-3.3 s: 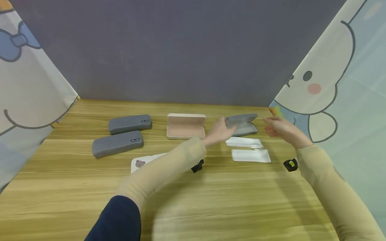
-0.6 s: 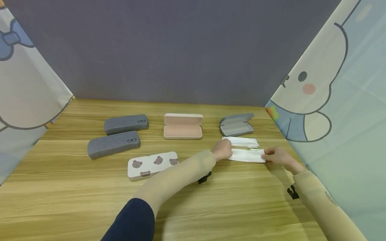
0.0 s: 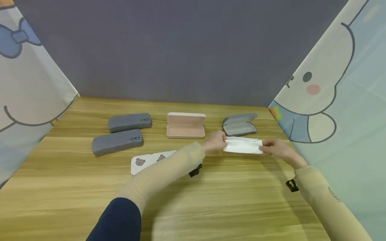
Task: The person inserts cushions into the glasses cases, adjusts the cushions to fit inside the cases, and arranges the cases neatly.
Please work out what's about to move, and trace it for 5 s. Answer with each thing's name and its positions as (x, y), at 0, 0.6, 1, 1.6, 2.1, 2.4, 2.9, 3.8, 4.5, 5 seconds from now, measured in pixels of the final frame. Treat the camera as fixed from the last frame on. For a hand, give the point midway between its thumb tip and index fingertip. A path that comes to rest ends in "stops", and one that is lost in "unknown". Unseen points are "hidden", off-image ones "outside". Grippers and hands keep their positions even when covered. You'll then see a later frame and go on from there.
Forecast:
white folded cloth cushion: (243, 147) (229, 135) (219, 129) (202, 120) (192, 119) (189, 120) (186, 127) (186, 131) stops
left hand: (224, 145) (211, 134) (201, 127) (182, 119) (173, 117) (167, 117) (165, 124) (165, 128) (167, 123) (169, 115)
right hand: (262, 151) (249, 136) (238, 131) (222, 120) (211, 120) (207, 123) (205, 128) (203, 132) (203, 128) (204, 119)

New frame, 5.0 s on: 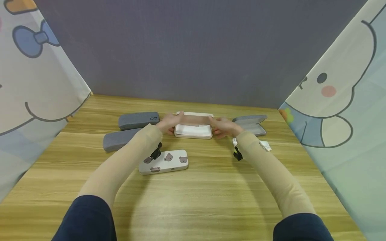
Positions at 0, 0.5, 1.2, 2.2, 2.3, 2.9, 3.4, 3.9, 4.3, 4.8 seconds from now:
left hand: (177, 115) (177, 114) (179, 117) (177, 119) (176, 120) (176, 121) stops
right hand: (212, 119) (211, 118) (209, 121) (209, 124) (208, 125) stops

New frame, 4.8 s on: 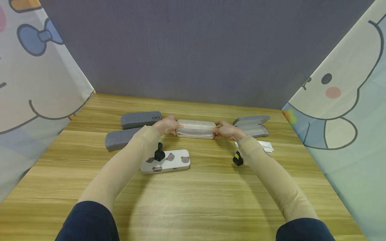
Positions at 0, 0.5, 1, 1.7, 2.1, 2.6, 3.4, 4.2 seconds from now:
pale pink glasses case: (196, 129) (197, 129) (197, 129) (196, 130) (196, 130) (194, 122) (194, 118) (198, 118)
right hand: (213, 127) (212, 128) (211, 128) (210, 131) (211, 131) (208, 124) (209, 118) unknown

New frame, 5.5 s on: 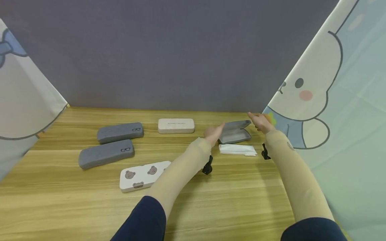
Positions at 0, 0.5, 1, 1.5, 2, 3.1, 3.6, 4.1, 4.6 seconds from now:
gray hinged glasses case: (235, 132) (234, 132) (234, 133) (227, 133) (214, 133) (184, 137) (177, 137) stops
left hand: (219, 127) (221, 128) (221, 129) (215, 127) (203, 127) (166, 131) (158, 132) (157, 130) unknown
right hand: (253, 114) (252, 124) (249, 125) (243, 125) (230, 125) (201, 128) (194, 129) (193, 129) unknown

